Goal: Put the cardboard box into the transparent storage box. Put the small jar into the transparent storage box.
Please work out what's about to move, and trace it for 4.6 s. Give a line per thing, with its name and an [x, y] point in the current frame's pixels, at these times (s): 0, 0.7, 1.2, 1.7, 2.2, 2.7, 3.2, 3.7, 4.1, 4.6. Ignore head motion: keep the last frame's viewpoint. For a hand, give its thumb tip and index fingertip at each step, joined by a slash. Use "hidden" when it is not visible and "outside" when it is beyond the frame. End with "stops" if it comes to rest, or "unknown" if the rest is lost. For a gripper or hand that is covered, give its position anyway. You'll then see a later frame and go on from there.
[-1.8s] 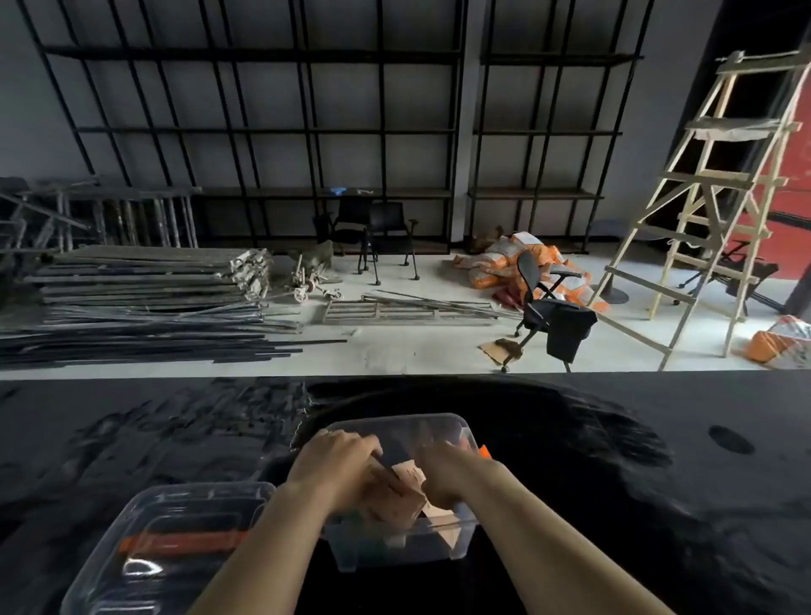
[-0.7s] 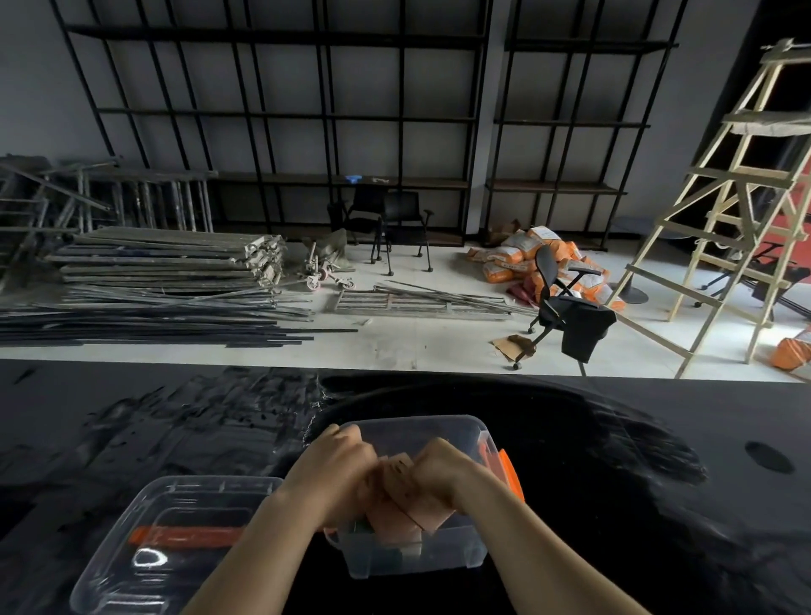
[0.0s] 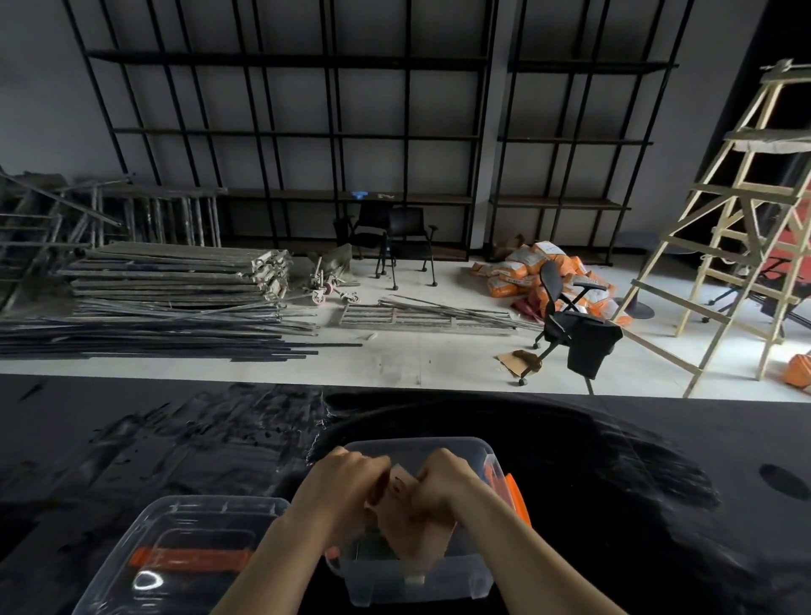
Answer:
pinkish cardboard packs: [411, 522] [404, 385] [405, 382] [424, 400] [436, 406] [439, 400] [458, 482] [462, 520] stops
left hand: [379, 502]/[381, 491] [394, 382]/[399, 388] [402, 367]/[391, 342] [402, 374]/[387, 367] [422, 413]/[410, 394] [465, 426]/[420, 410] [453, 481]/[456, 468] [453, 509]/[456, 512] [445, 528]/[447, 527] [477, 517]/[444, 488]
right hand: [413, 495]/[422, 485] [401, 411]/[403, 403] [398, 430]/[400, 417] [422, 398]/[423, 387] [437, 417]/[439, 405] [437, 407]/[447, 390] [474, 452]/[469, 451] [485, 456]/[479, 429] [489, 461]/[480, 430] [483, 462]/[478, 431]

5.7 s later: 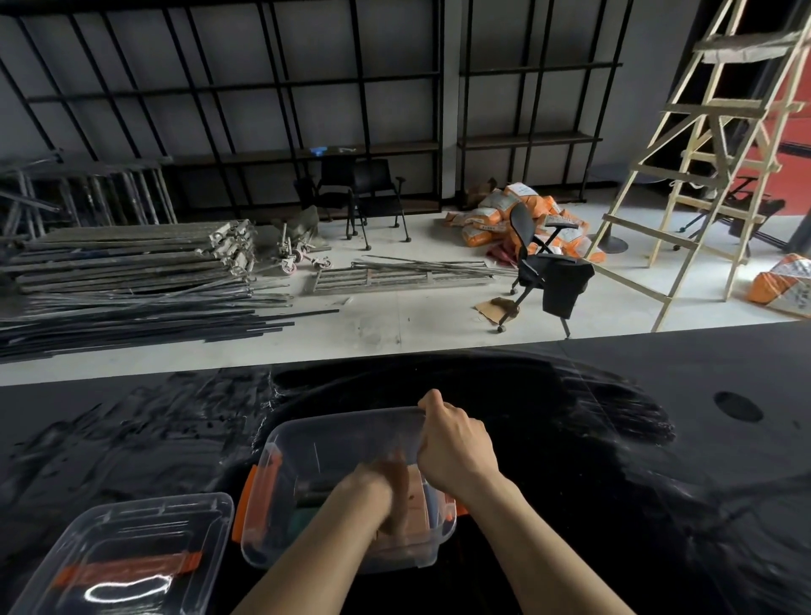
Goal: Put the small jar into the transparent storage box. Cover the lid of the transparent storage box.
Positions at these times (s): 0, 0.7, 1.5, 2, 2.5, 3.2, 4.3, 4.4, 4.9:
pinkish cardboard packs: [405, 507] [408, 507] [395, 519] stops
transparent storage box with orange latches: [351, 495] [348, 495] [350, 503] [336, 507] stops
transparent lid with orange handle: [129, 568] [129, 568] [129, 568] [129, 568] [129, 568] [81, 591] [234, 380] [296, 395] [340, 475]
small metal can: [313, 493] [313, 493] [340, 497] [307, 477] [314, 474] stops
left hand: [394, 514]/[397, 464] [408, 501]/[405, 493] [332, 473]/[364, 469] [288, 478]/[292, 484] [271, 451]/[272, 417] [72, 499]/[53, 491] [100, 372]/[152, 381] [204, 394]/[214, 402] [277, 468]/[266, 456]
right hand: [424, 436]/[421, 402] [425, 437]/[424, 410] [392, 434]/[381, 441] [364, 513]/[362, 519] [348, 496]/[340, 515] [127, 514]/[132, 530] [353, 316]/[349, 324] [381, 354]/[392, 340] [408, 465]/[432, 407]

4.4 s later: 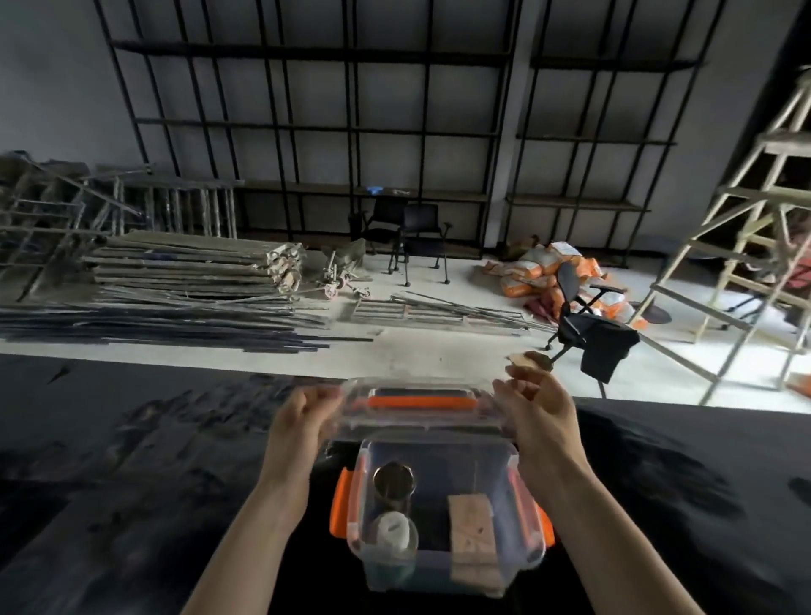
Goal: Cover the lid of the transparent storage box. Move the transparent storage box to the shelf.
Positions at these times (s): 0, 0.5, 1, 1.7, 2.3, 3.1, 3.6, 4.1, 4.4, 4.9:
pinkish cardboard packs: [474, 539] [474, 539] [474, 539] [474, 539] [563, 514] outside hidden hidden hidden hidden
transparent storage box with orange latches: [440, 515] [440, 515] [445, 525] [448, 523] [537, 492] outside hidden hidden hidden hidden
transparent lid with orange handle: [419, 404] [431, 486] [436, 491] [436, 487] [510, 454] outside hidden hidden hidden hidden
small green jar with white cap: [392, 544] [392, 544] [392, 544] [392, 544] [471, 505] outside hidden hidden hidden hidden
left hand: [341, 391]/[345, 399] [383, 470]/[376, 457] [389, 474]/[371, 508] [378, 463]/[363, 452] [480, 437]/[450, 404] outside unknown
right hand: [493, 381]/[502, 371] [499, 490]/[522, 439] [490, 495]/[536, 492] [496, 484]/[526, 466] [585, 450]/[607, 432] unknown

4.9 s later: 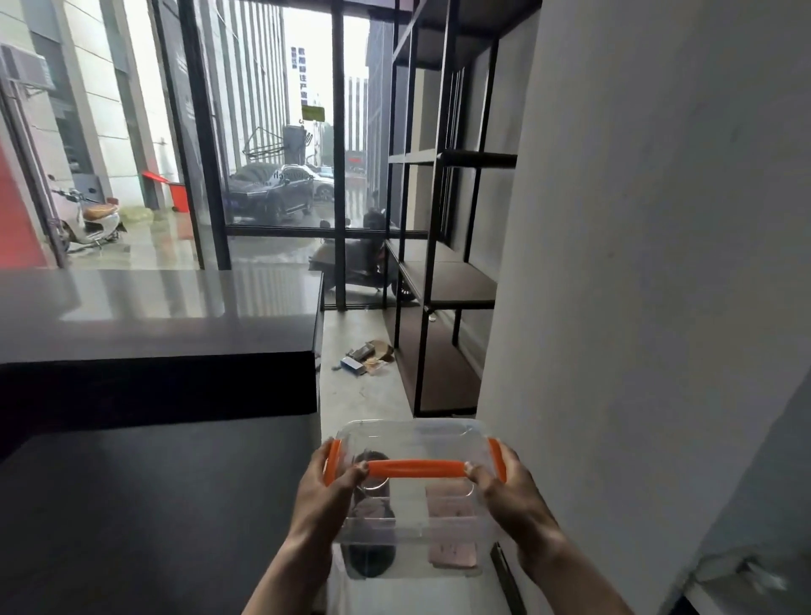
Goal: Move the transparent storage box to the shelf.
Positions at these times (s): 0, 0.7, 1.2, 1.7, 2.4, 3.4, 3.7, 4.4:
pinkish cardboard packs: [451, 527] [442, 346] [405, 292] [374, 258] [388, 237] [437, 267] [435, 272] [428, 259]
transparent storage box with orange latches: [412, 508] [423, 336] [391, 285] [364, 253] [381, 232] [437, 260] [435, 266] [428, 253]
transparent lid with orange handle: [414, 470] [423, 320] [390, 275] [363, 245] [382, 227] [439, 259] [438, 265] [431, 251]
small green jar with white cap: [369, 539] [402, 348] [377, 295] [352, 260] [371, 237] [432, 261] [430, 266] [424, 252]
small metal can: [371, 477] [402, 322] [376, 277] [351, 247] [373, 228] [439, 257] [438, 262] [431, 249]
left hand: [367, 462]/[334, 431] [403, 309]/[382, 302] [375, 267]/[361, 266] [350, 238]/[342, 238] [372, 222]/[366, 220] [438, 256]/[444, 255] [436, 261]/[440, 262] [427, 250]/[436, 248]
right hand: [468, 459]/[489, 435] [451, 312]/[466, 306] [409, 266]/[417, 263] [378, 239]/[384, 237] [395, 224]/[402, 224] [445, 259]/[452, 262] [443, 264]/[452, 269] [433, 254]/[443, 255]

